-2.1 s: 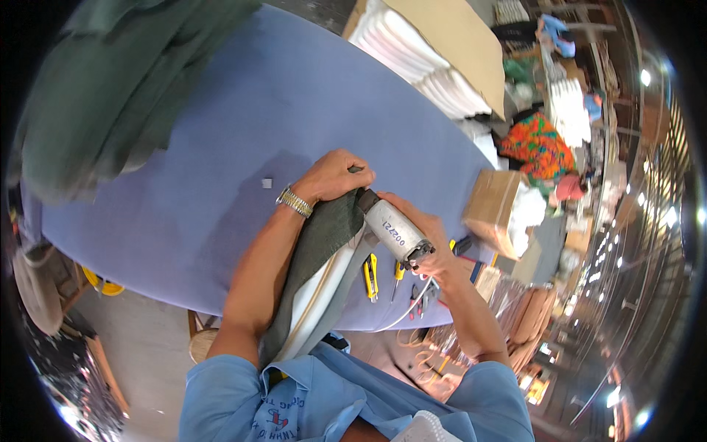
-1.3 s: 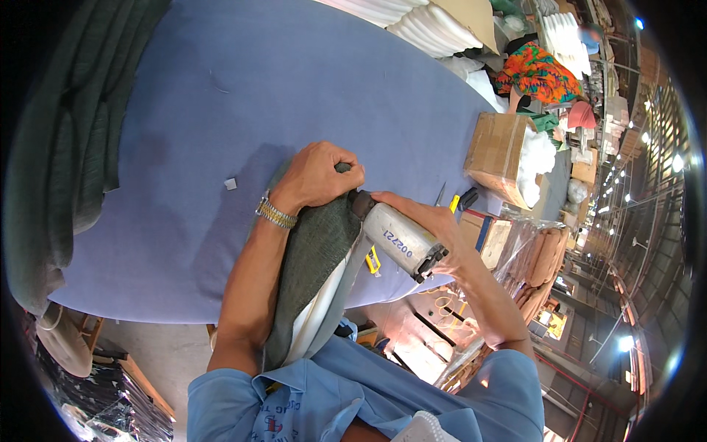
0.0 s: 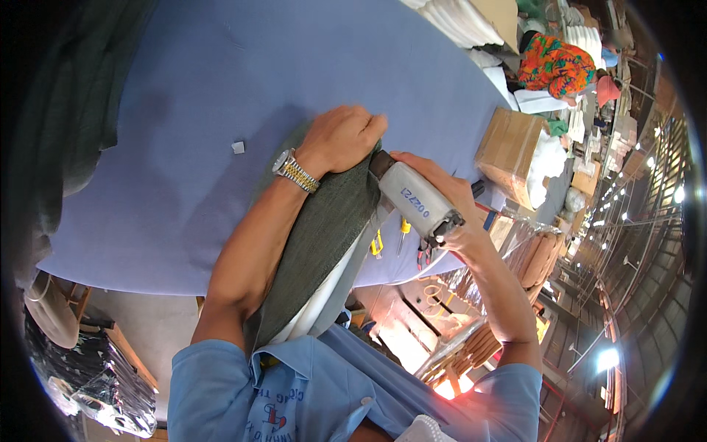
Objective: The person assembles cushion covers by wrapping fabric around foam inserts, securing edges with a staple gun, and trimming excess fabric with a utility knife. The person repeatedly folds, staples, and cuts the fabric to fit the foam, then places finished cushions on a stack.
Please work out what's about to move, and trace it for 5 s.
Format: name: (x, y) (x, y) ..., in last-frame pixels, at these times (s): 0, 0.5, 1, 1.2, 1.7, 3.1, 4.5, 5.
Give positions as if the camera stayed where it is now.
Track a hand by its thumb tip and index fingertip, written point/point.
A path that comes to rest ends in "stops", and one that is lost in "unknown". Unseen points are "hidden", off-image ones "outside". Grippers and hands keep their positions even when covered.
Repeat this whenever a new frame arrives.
green fabric-covered foam cushion: (320, 249) (265, 289) (234, 355) (257, 299) (217, 390) (171, 410) (170, 374) (161, 296)
silver pneumatic staple gun: (418, 201) (410, 222) (315, 233) stops
left hand: (381, 121)/(360, 142) (346, 137)/(327, 188) (413, 422)/(326, 375) (517, 382)/(432, 335) outside outside outside/(128, 427) (135, 408)/(125, 388)
right hand: (396, 226)/(398, 153) (387, 232)/(392, 197) (338, 129)/(335, 110) (467, 285)/(488, 170) (283, 342)/(278, 306) (198, 363)/(143, 314) (191, 395)/(151, 379) (228, 250)/(241, 229)

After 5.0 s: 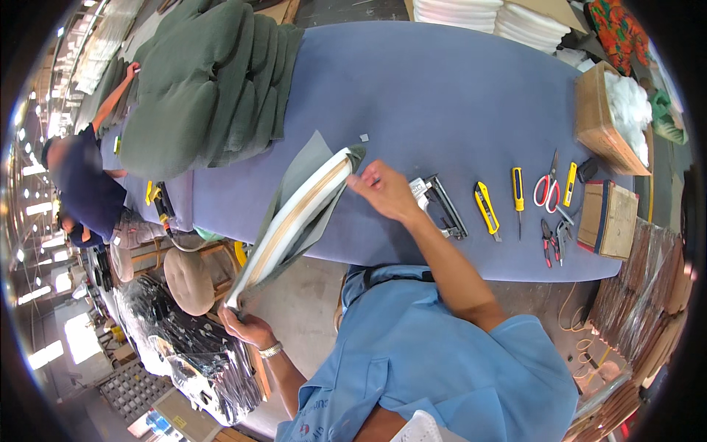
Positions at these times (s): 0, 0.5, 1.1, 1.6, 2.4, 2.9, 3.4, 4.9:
green fabric-covered foam cushion: (296, 219) (304, 213) (305, 262) (358, 218) (364, 231) (351, 228) (346, 231) (362, 182)
left hand: (224, 314)/(228, 300) (279, 300)/(285, 282) (203, 198)/(231, 171) (283, 114)/(285, 137) (383, 141)/(372, 167) (400, 160)/(389, 151) (436, 188)/(401, 172) (349, 143)/(342, 125)
right hand: (349, 180)/(365, 183) (304, 153)/(316, 164) (341, 262)/(344, 258) (420, 179)/(421, 200) (381, 155)/(379, 173) (395, 172)/(386, 185) (430, 175)/(402, 179) (388, 82)/(387, 100)

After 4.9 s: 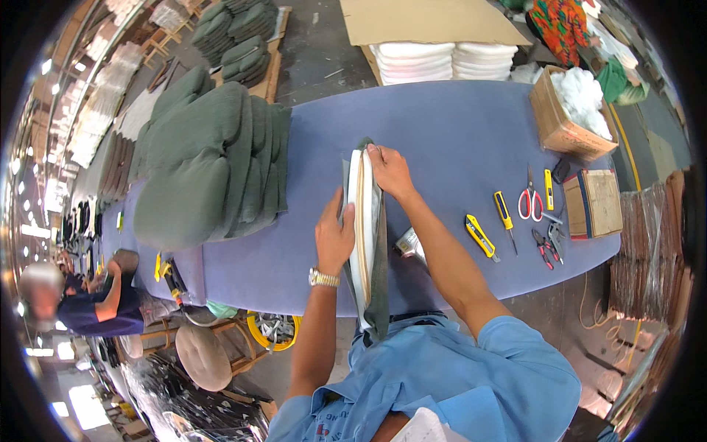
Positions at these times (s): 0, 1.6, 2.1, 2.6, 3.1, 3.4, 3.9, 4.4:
green fabric-covered foam cushion: (366, 238) (361, 206) (358, 203) (368, 197) stops
silver pneumatic staple gun: (409, 245) (409, 245) (409, 245) (409, 245) (439, 252) (441, 191) (402, 157) (396, 153)
left hand: (349, 204)/(340, 190) (357, 169)/(366, 168) (360, 129)/(372, 127) (374, 154)/(382, 145) (382, 163)/(384, 140) (384, 167)/(383, 140) stops
right hand: (371, 146)/(373, 162) (369, 150)/(369, 148) (356, 161)/(364, 148) (395, 229)/(412, 197) (426, 275)/(438, 239) (430, 215)/(429, 178) (400, 172)/(393, 145) (379, 165)/(396, 147)

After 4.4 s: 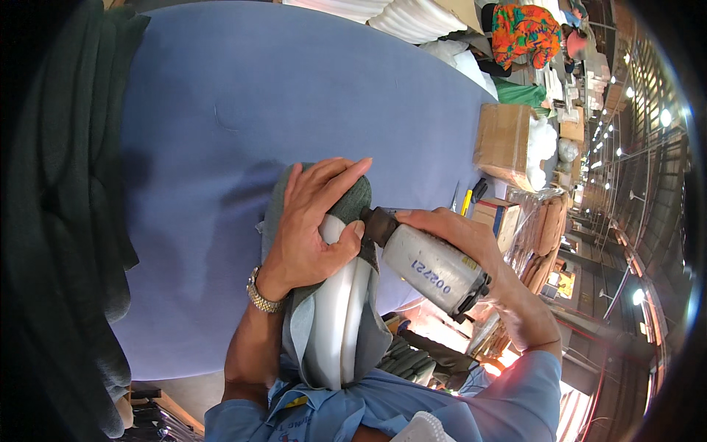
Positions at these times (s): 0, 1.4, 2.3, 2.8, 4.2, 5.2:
green fabric-covered foam cushion: (331, 285) (339, 281) (305, 297) outside (445, 437) (417, 385)
silver pneumatic staple gun: (429, 263) (414, 207) (437, 299) (391, 349) stops
left hand: (353, 232)/(363, 164) (360, 149)/(353, 155) (328, 96)/(333, 147) unknown
right hand: (435, 328)/(402, 217) (411, 238)/(389, 175) (400, 270)/(412, 231) (362, 296)/(363, 260) outside (460, 296)/(409, 254)

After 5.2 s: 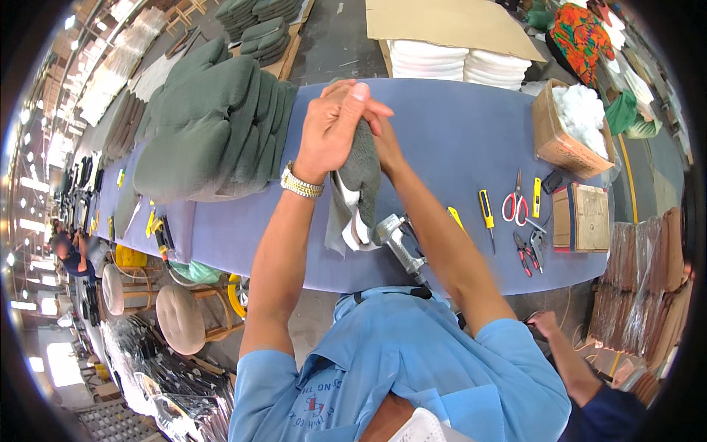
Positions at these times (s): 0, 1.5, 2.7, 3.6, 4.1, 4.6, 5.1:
green fabric-covered foam cushion: (356, 182) (360, 159) (361, 266) (360, 267) (359, 263) stops
left hand: (364, 88)/(387, 113) (360, 174)/(335, 132) (361, 281)/(342, 236) (393, 229)/(398, 199) (399, 244)/(393, 200) (397, 247)/(389, 205) (395, 240)/(387, 204)
right hand: (355, 109)/(343, 106) (386, 153)/(383, 163) (387, 220)/(392, 210) (409, 216)/(411, 217) (403, 219)/(408, 239) (403, 208)/(404, 226) (397, 210)/(399, 228)

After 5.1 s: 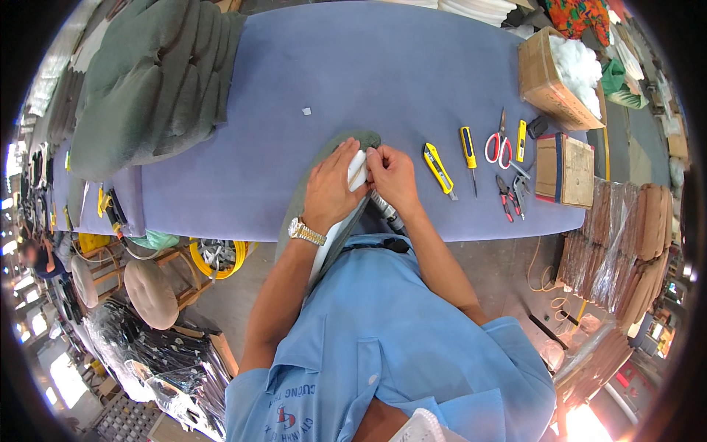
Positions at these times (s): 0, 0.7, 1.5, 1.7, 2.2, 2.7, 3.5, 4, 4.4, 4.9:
green fabric-covered foam cushion: (329, 210) (329, 207) (319, 207) (317, 209) (319, 208) (318, 215) (328, 212) (312, 206) (326, 200) (330, 195)
silver pneumatic staple gun: (386, 208) (386, 208) (386, 208) (386, 208) (386, 208) (386, 208) (393, 174) (386, 169) (413, 149) (394, 151)
left hand: (367, 183)/(356, 141) (367, 183)/(361, 142) (358, 179)/(358, 142) (350, 175)/(350, 145) (348, 124)/(353, 119) (359, 145)/(363, 127) (364, 163)/(347, 131) (351, 151)/(329, 128) (352, 157)/(332, 128) (342, 169)/(339, 127)
right hand: (368, 148)/(371, 168) (375, 146)/(374, 164) (367, 150)/(366, 169) (364, 147)/(359, 168) (362, 150)/(356, 171) (370, 154)/(362, 173) (364, 186)/(374, 171) (382, 196)/(392, 170) (391, 186)/(397, 146) (384, 188)/(383, 151)

